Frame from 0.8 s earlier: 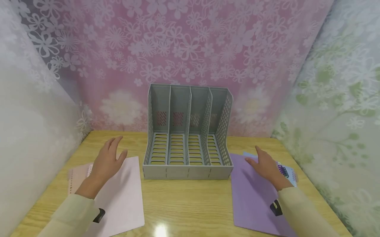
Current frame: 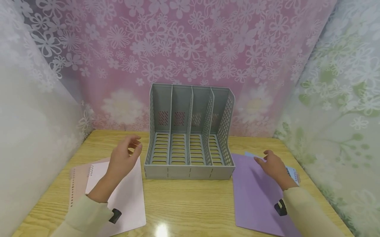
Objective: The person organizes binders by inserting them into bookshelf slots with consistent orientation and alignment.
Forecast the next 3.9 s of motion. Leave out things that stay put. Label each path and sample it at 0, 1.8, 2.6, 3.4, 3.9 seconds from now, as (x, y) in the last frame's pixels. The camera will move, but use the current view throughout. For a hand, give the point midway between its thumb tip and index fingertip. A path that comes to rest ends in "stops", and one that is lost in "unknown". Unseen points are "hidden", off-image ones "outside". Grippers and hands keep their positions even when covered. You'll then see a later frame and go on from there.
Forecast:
left hand: (146, 141) (207, 179) (225, 186) (233, 187) (233, 186)
right hand: (263, 155) (275, 167) (281, 169) unknown

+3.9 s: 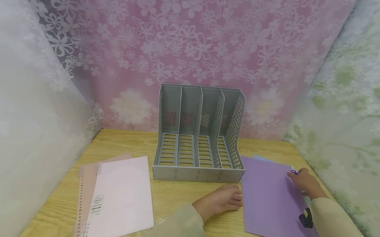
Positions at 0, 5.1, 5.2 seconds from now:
purple spiral binder: (273, 197) (257, 185) (255, 185)
left hand: (243, 190) (237, 184) (237, 184)

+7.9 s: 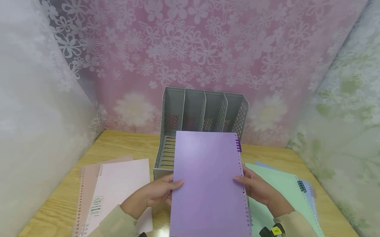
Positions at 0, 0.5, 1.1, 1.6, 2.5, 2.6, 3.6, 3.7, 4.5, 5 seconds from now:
purple spiral binder: (209, 180) (207, 181) (206, 182) (207, 182) (209, 181) (209, 181) (210, 178) (211, 177) (215, 176) (218, 170)
left hand: (190, 180) (188, 180) (187, 180) (187, 182) (178, 169) (176, 165) (168, 155) stops
right hand: (235, 169) (234, 172) (234, 174) (233, 174) (236, 172) (237, 172) (237, 172) (237, 172) (241, 172) (243, 169)

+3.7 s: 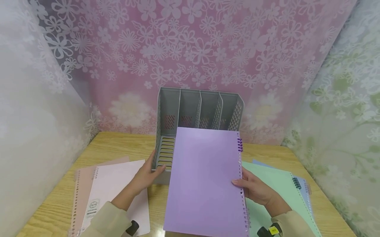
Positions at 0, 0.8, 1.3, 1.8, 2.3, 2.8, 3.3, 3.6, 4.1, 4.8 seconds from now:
purple spiral binder: (207, 177) (211, 176) (215, 169) (221, 158) (228, 150) (234, 146) (242, 141) (246, 138) (255, 134) (267, 131)
right hand: (234, 171) (237, 171) (239, 168) (243, 162) (248, 158) (253, 156) (258, 153) (261, 152) (267, 150) (276, 151)

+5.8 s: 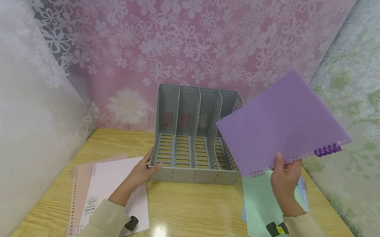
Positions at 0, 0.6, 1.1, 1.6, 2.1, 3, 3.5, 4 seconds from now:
purple spiral binder: (280, 125) (282, 128) (283, 129) (277, 124) (265, 121) (249, 125) (243, 126) (239, 128)
right hand: (287, 148) (288, 151) (287, 151) (278, 146) (267, 141) (254, 142) (249, 143) (246, 142)

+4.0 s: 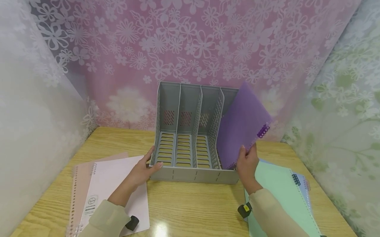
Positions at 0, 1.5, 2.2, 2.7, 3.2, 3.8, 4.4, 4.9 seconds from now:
right hand: (248, 142) (247, 144) (247, 142) (248, 141) (256, 145) (265, 151) (271, 158) (277, 161)

